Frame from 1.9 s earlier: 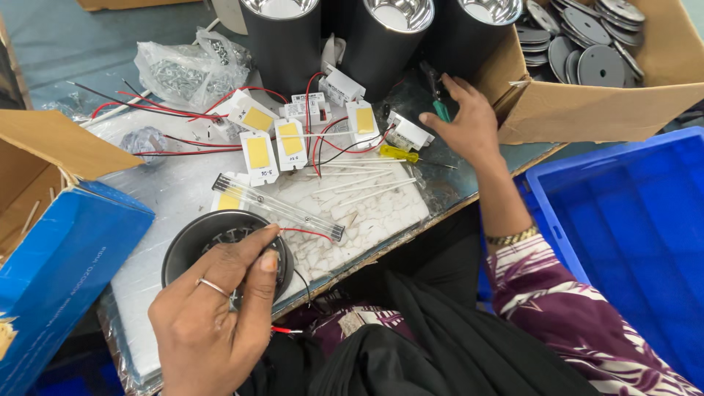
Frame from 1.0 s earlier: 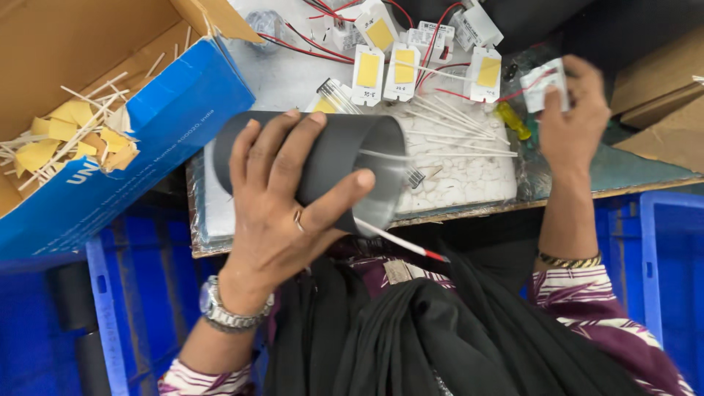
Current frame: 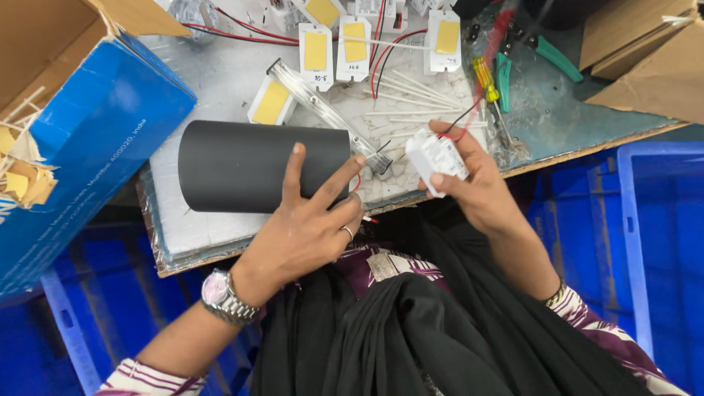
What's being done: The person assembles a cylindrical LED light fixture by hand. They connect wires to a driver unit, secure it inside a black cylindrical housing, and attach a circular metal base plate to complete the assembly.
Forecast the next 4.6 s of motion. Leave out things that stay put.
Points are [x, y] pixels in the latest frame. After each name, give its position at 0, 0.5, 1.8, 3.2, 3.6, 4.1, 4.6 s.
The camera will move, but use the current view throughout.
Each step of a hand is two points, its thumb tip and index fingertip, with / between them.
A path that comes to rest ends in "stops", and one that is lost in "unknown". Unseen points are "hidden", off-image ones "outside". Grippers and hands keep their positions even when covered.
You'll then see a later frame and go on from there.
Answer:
black cylindrical lamp housing: [264, 167] [260, 163] [267, 160] [287, 113] [272, 115] [265, 122] [249, 142]
white LED driver with red and black wires: [436, 161] [377, 191] [411, 125] [427, 134] [432, 130] [441, 140] [387, 153]
left hand: [353, 221]/[351, 216] [369, 224]/[365, 214] [375, 171]/[371, 161] [318, 160]/[387, 136] [373, 155]/[369, 148] [383, 171]/[369, 168] [363, 183]/[365, 169]
right hand: [433, 179]/[434, 128] [383, 212]/[366, 159] [405, 150]/[424, 109] [418, 163]/[445, 119] [422, 159]/[453, 117] [434, 164]/[461, 122] [383, 179]/[395, 144]

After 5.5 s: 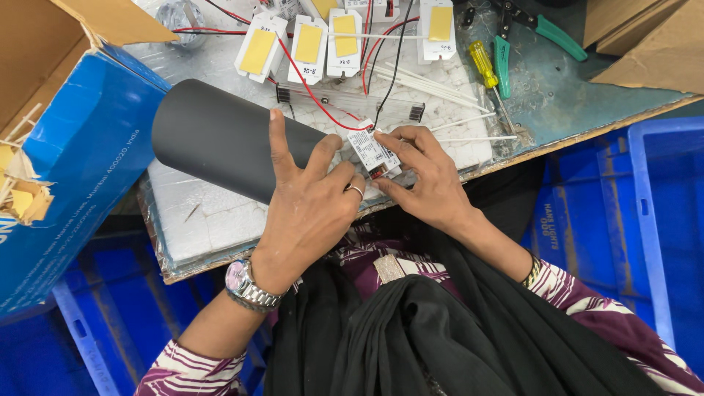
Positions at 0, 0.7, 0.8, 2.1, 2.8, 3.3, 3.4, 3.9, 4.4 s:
white LED driver with red and black wires: [374, 150] [372, 159] [372, 159] [386, 153] [387, 144] stops
yellow-handled screwdriver: [486, 72] [483, 70] [481, 70] [466, 143] [395, 162] [393, 165] [393, 165] [384, 170] [395, 172]
left hand: [351, 185]/[350, 181] [356, 183]/[351, 180] [354, 183]/[347, 184] [344, 197]/[336, 200] [343, 195]/[334, 201] [344, 194]/[337, 199] [344, 194]/[338, 200] stops
right hand: [379, 184]/[377, 134] [482, 90]/[494, 65] [487, 80]/[496, 57] [447, 157]/[483, 119] [378, 180]/[392, 145] [378, 182]/[386, 151] [378, 183]/[385, 150] [371, 185]/[367, 156] [380, 187]/[386, 159]

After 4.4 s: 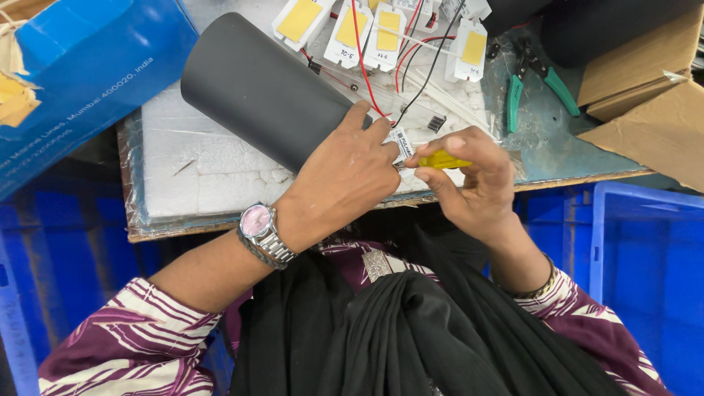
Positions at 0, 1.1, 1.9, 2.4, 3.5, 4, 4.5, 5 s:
black cylindrical lamp housing: [269, 97] [271, 98] [280, 98] [276, 107] [307, 100] [350, 130] [306, 106] [314, 112]
yellow-handled screwdriver: [441, 161] [423, 174] [444, 159] [449, 148] [434, 182] [439, 189] [430, 187] [430, 195]
left hand: [376, 176]/[364, 182] [377, 179]/[367, 180] [387, 178]/[383, 174] [346, 202]/[330, 200] [386, 175]/[395, 163] [377, 173]/[378, 167] [381, 194]/[383, 178] [378, 183]/[383, 176]
right hand: [420, 172]/[452, 142] [407, 179]/[433, 167] [422, 166]/[456, 139] [426, 157]/[462, 126] [411, 190]/[404, 177] [413, 203]/[407, 205] [409, 191]/[407, 192] [412, 189]/[413, 192]

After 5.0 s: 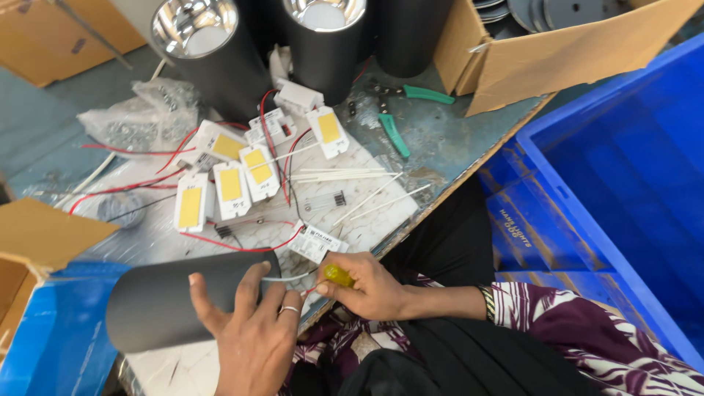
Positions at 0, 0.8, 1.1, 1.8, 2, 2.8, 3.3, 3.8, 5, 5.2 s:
black cylindrical lamp housing: [192, 301] [181, 310] [191, 303] [184, 317] [187, 339] [189, 336] [185, 337] [185, 333] stops
white LED driver with red and black wires: [318, 245] [318, 245] [318, 245] [318, 245] [318, 245] [311, 253] [309, 257] [308, 261] [302, 257] [301, 257]
yellow-handled screwdriver: [338, 276] [325, 286] [323, 284] [324, 283] [320, 284] [312, 273] [304, 279] [304, 278] [255, 323] [243, 334]
left hand: [285, 304]/[288, 294] [281, 318]/[272, 314] [290, 322]/[293, 300] [305, 298]/[298, 302] [304, 298]/[303, 299] [298, 304]/[298, 305] [297, 302]/[298, 310] [297, 299]/[290, 296] stops
right hand: [317, 285]/[325, 282] [316, 293]/[321, 292] [314, 295]/[318, 289] [325, 288]/[326, 284] [325, 284]/[329, 283] [326, 266]/[314, 245] [322, 270]/[310, 252] [333, 265]/[317, 240] [326, 271]/[315, 249] [320, 277]/[303, 257]

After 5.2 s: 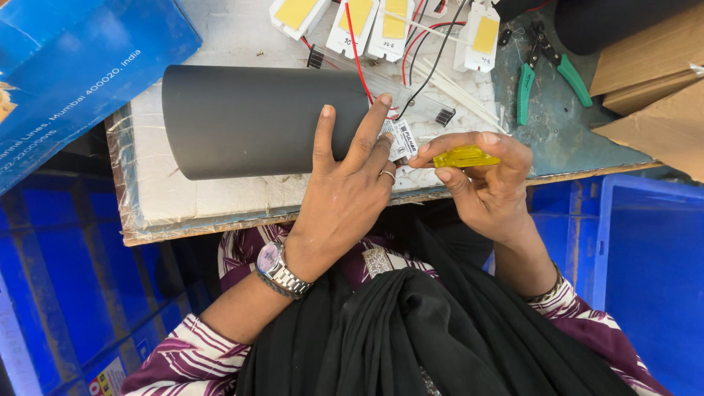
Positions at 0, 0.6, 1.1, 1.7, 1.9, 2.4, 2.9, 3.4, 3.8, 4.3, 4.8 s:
black cylindrical lamp housing: [266, 121] [268, 123] [270, 123] [267, 123] [268, 134] [264, 136] [269, 137] [279, 160] [372, 228] [376, 187] [357, 156]
white LED driver with red and black wires: [399, 140] [400, 141] [401, 142] [398, 145] [397, 147] [401, 146] [413, 148] [407, 143] [610, 180] [570, 171] [602, 173]
yellow-handled screwdriver: [460, 158] [452, 163] [450, 165] [430, 181] [435, 177] [563, 143] [512, 101] [529, 87] stops
left hand: [384, 172]/[378, 169] [382, 174]/[376, 169] [380, 176]/[375, 169] [379, 180]/[371, 175] [379, 183]/[370, 180] [389, 177]/[376, 173] [378, 190]/[406, 161] [320, 210]/[362, 121] [387, 268]/[312, 233] [396, 226]/[304, 187] [456, 204]/[537, 159]
right hand: [442, 169]/[482, 136] [437, 170]/[466, 145] [434, 174]/[460, 148] [418, 184]/[434, 178] [424, 181]/[452, 171] [532, 145]/[601, 129] [520, 133]/[496, 106] [388, 163]/[411, 94] [590, 213]/[608, 125] [590, 189]/[654, 69] [495, 236]/[513, 100]

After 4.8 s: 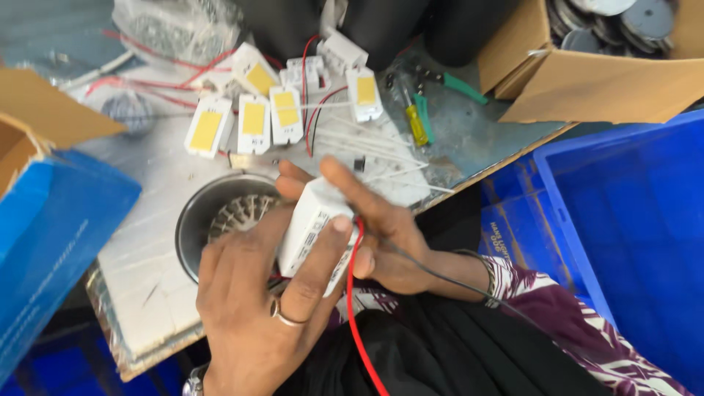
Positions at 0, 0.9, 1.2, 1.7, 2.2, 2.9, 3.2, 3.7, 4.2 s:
white LED driver with red and black wires: [319, 234] [210, 243] [199, 270] [169, 335] [272, 251] [327, 267] [308, 270] [320, 262] [289, 259]
left hand: [337, 255]/[340, 215] [263, 229]/[192, 183] [271, 243]/[178, 193] [286, 266]/[212, 198] [216, 324]/[132, 274] [240, 214]/[239, 191] [242, 258]/[238, 251] [243, 273]/[239, 267] [277, 282]/[252, 182]
right hand: [363, 271]/[339, 165] [375, 184]/[372, 174] [359, 148]/[360, 138] [357, 189]/[350, 154] [345, 215]/[329, 175] [390, 234]/[371, 190] [378, 243]/[362, 198] [391, 233]/[378, 196] [368, 236]/[352, 193]

